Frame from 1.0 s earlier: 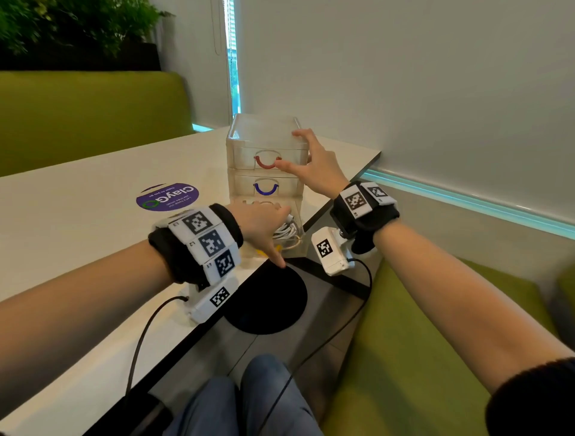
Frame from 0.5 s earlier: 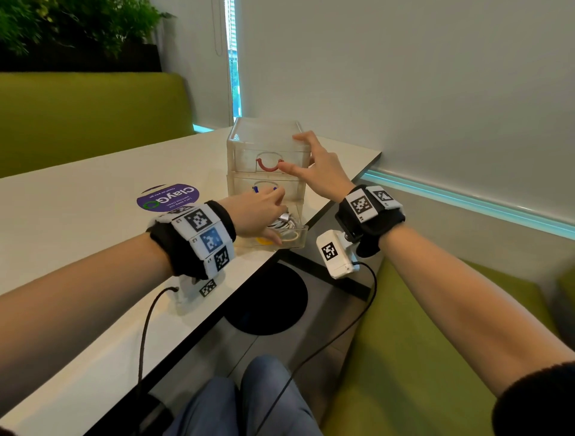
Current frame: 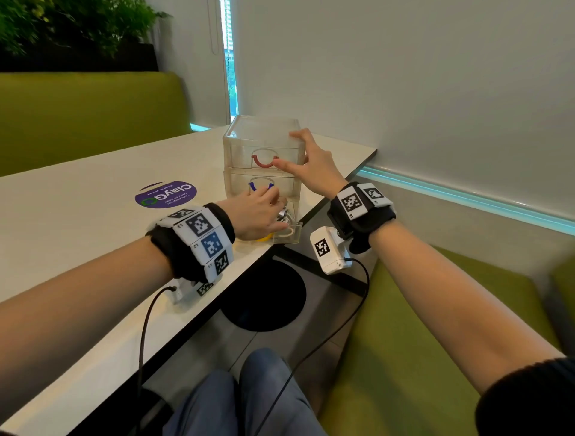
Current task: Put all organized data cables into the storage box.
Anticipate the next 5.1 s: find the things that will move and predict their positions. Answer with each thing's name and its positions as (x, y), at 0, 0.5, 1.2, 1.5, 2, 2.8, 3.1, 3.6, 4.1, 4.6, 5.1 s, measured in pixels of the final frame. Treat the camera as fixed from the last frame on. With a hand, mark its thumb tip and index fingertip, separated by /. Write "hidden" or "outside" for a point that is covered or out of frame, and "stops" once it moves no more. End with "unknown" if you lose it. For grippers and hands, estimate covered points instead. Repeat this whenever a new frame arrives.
clear plastic three-drawer storage box: (263, 171) (264, 171) (265, 170) (270, 171) (270, 171) (275, 173) (276, 172) (277, 173) (279, 171) (285, 169) (259, 151)
clear drawer with yellow handle: (272, 234) (267, 232) (266, 226) (269, 223) (269, 223) (271, 225) (271, 223) (272, 225) (275, 219) (283, 208) (279, 188)
coiled white data cables: (283, 222) (274, 222) (276, 216) (277, 212) (273, 212) (274, 215) (274, 214) (277, 215) (275, 208) hidden hidden
left hand: (291, 222)/(287, 200) (281, 207)/(281, 206) (275, 225)/(265, 219) (272, 218)/(262, 208) (268, 200)/(235, 180) (260, 204)/(241, 189) (265, 200)/(248, 191) (286, 204)/(244, 181) (272, 220)/(252, 185) (275, 196)/(253, 181) (277, 161)/(253, 158)
right hand: (273, 159)/(290, 137) (273, 160)/(291, 138) (275, 161)/(290, 139) (282, 170)/(310, 134) (280, 201)/(301, 174) (276, 205)/(294, 170) (280, 203)/(304, 172) (286, 205)/(306, 173) (295, 217)/(308, 178) (299, 201)/(319, 168) (283, 171)/(289, 146)

